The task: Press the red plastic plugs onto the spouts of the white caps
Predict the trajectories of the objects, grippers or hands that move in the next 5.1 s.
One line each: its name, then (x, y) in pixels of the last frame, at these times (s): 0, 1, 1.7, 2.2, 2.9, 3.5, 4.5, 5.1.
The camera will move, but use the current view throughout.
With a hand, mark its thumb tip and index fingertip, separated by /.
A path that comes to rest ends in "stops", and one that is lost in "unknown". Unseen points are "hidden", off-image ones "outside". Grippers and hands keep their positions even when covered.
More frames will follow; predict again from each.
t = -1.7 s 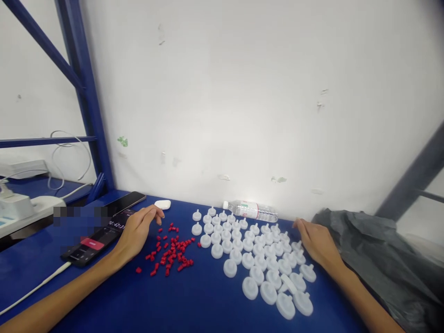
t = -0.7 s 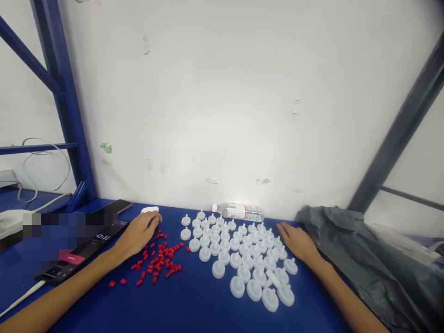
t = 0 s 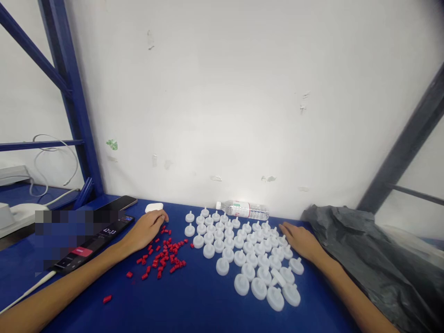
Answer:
white spouted cap: hidden hidden hidden hidden hidden (286, 235) (284, 217) (236, 266)
left hand: (164, 215)/(167, 222) (165, 222)/(164, 227) (168, 223)/(164, 226) (170, 220)/(168, 221) (170, 220)/(169, 222) (170, 218)/(170, 221) (169, 214)/(171, 215) (182, 252)/(197, 253)
right hand: (281, 227)/(281, 231) (281, 228)/(281, 231) (282, 229)/(282, 232) (281, 229)/(282, 232) (281, 228)/(282, 233) (285, 221)/(281, 230) (286, 211)/(285, 213) (230, 271)/(231, 266)

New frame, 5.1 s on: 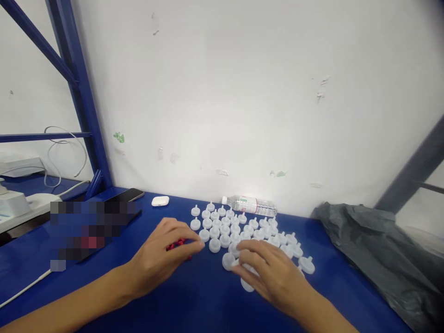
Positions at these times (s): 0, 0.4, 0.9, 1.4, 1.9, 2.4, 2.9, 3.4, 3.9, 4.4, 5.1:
white spouted cap: (244, 263) (232, 288) (226, 284) (221, 288) (220, 293) (219, 286) (299, 216) (294, 229) hidden hidden (291, 232)
white spouted cap: hidden hidden hidden hidden hidden hidden hidden (273, 224) (273, 224) (275, 218) (223, 273)
red plastic plug: hidden hidden (212, 286) (209, 283) (206, 288) (266, 233) (292, 210) hidden hidden hidden (294, 227)
left hand: (188, 245)/(203, 247) (202, 296)/(220, 297) (209, 289)/(217, 287) (195, 282)/(211, 291) (194, 289)/(214, 298) (204, 284)/(213, 296) (192, 244)/(198, 237) (194, 248)/(201, 245) (183, 246)/(198, 249) (197, 243)/(200, 247) (208, 271)/(213, 267)
right hand: (238, 267)/(239, 262) (219, 320)/(228, 289) (221, 306)/(222, 289) (218, 307)/(226, 302) (214, 302)/(221, 308) (223, 293)/(212, 296) (290, 213)/(292, 213) (288, 220)/(287, 220) (281, 222)/(272, 225) (273, 224)/(272, 214) (228, 287)/(226, 284)

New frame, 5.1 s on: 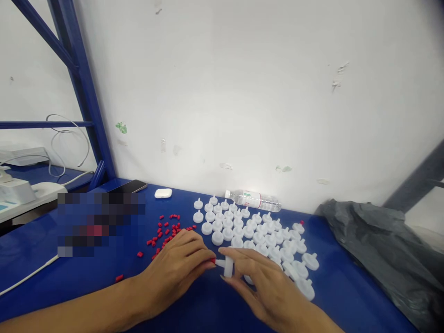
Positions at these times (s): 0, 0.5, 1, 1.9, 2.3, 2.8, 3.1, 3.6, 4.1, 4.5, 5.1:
white spouted cap: (227, 265) (225, 261) (312, 208) (313, 241) stops
white spouted cap: hidden (294, 235) (294, 235) (298, 230) (289, 212) (230, 276) (229, 279) (223, 273) (262, 228) (313, 219) (307, 229)
red plastic plug: (213, 261) (212, 259) (302, 204) hidden hidden (317, 235) stops
red plastic plug: hidden hidden hidden hidden hidden (216, 270) (217, 274) (210, 268) (253, 222) (310, 211) (301, 228)
left hand: (211, 263)/(217, 259) (210, 262)/(216, 264) (197, 253)/(200, 253) (201, 250)/(206, 254) (203, 251)/(213, 251) (209, 270)/(220, 270) (211, 275)/(221, 276) (205, 265)/(209, 277) (200, 244)/(203, 241) (196, 243)/(196, 249) (197, 245)/(199, 248)
right hand: (232, 279)/(230, 276) (233, 275)/(222, 274) (305, 206)/(303, 204) (301, 229)/(298, 229) (294, 210)/(295, 212) (220, 304)/(231, 273) (220, 308)/(226, 275) (227, 286)/(220, 276) (261, 234)/(252, 220) (306, 213)/(310, 215) (301, 229)/(304, 232)

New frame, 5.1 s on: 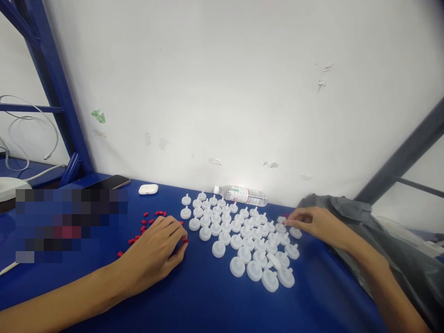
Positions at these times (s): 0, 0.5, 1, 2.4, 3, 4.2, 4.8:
white spouted cap: (290, 223) (279, 229) stops
white spouted cap: (284, 239) (270, 216) (222, 286) (215, 285) (208, 288) hidden hidden
red plastic plug: (185, 240) (191, 247) (199, 277) (200, 283) (194, 284) hidden hidden
left hand: (183, 242)/(185, 245) (190, 248)/(199, 246) (197, 276)/(204, 276) (200, 282)/(205, 295) (190, 281)/(190, 303) (177, 249)/(170, 256) (179, 242)/(174, 249)
right hand: (285, 222)/(287, 225) (277, 210)/(278, 216) (199, 324)/(219, 287) (192, 314)/(215, 288) (202, 308)/(203, 298) unknown

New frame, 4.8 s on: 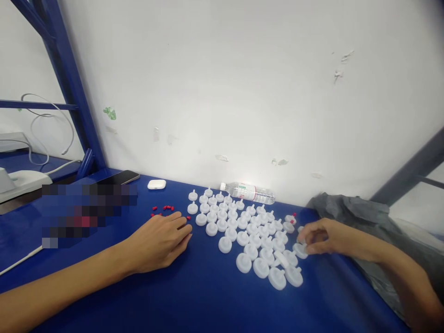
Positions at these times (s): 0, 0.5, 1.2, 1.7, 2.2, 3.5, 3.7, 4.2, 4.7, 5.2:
white spouted cap: (300, 250) (278, 221) (230, 263) (225, 265) (218, 281) (301, 250) stops
white spouted cap: hidden hidden hidden hidden (281, 237) (281, 237) (287, 233) (233, 253) (217, 269) (216, 263)
red plastic plug: hidden hidden hidden (211, 268) (206, 288) (307, 245) stops
red plastic plug: hidden hidden hidden hidden hidden hidden hidden (204, 252) (208, 272) (203, 259)
left hand: (186, 235)/(181, 242) (189, 234)/(186, 239) (198, 258)/(217, 255) (199, 271)/(219, 269) (195, 278)/(212, 286) (192, 236)/(194, 239) (192, 238)/(202, 238) (201, 254)/(207, 251) (208, 273)/(214, 272) (202, 258)/(208, 262)
right hand: (305, 244)/(301, 243) (281, 220)/(282, 223) (224, 272)/(225, 258) (219, 286)/(223, 270) (217, 303)/(218, 298) (288, 235)/(288, 234) (287, 228)/(287, 231) (229, 263)/(231, 248) (211, 291)/(219, 273) (219, 274)/(219, 275)

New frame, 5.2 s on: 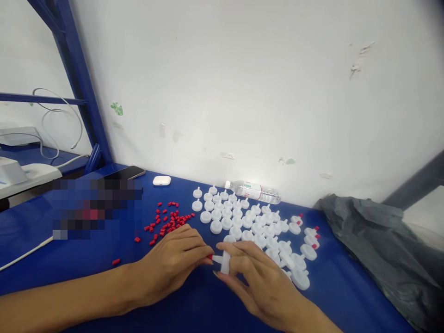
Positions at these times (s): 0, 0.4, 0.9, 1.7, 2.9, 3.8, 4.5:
white spouted cap: (223, 262) (223, 267) (230, 243) (297, 237) (294, 242) (294, 242) hidden
white spouted cap: hidden hidden hidden hidden (238, 260) (225, 265) (274, 216)
red plastic plug: (210, 257) (210, 264) (218, 243) (298, 228) (299, 237) (299, 237) hidden
red plastic plug: hidden hidden hidden (188, 230) (210, 254) (211, 262) (264, 209)
left hand: (208, 256)/(214, 259) (202, 261)/(210, 275) (208, 250)/(220, 243) (186, 230)/(186, 229) (208, 254)/(211, 254) (209, 263)/(212, 269) (197, 232)/(197, 231)
right hand: (225, 273)/(226, 274) (224, 276)/(225, 284) (239, 252)/(229, 245) (296, 232)/(299, 236) (229, 279)/(238, 261) (219, 284)/(226, 283) (274, 221)/(261, 212)

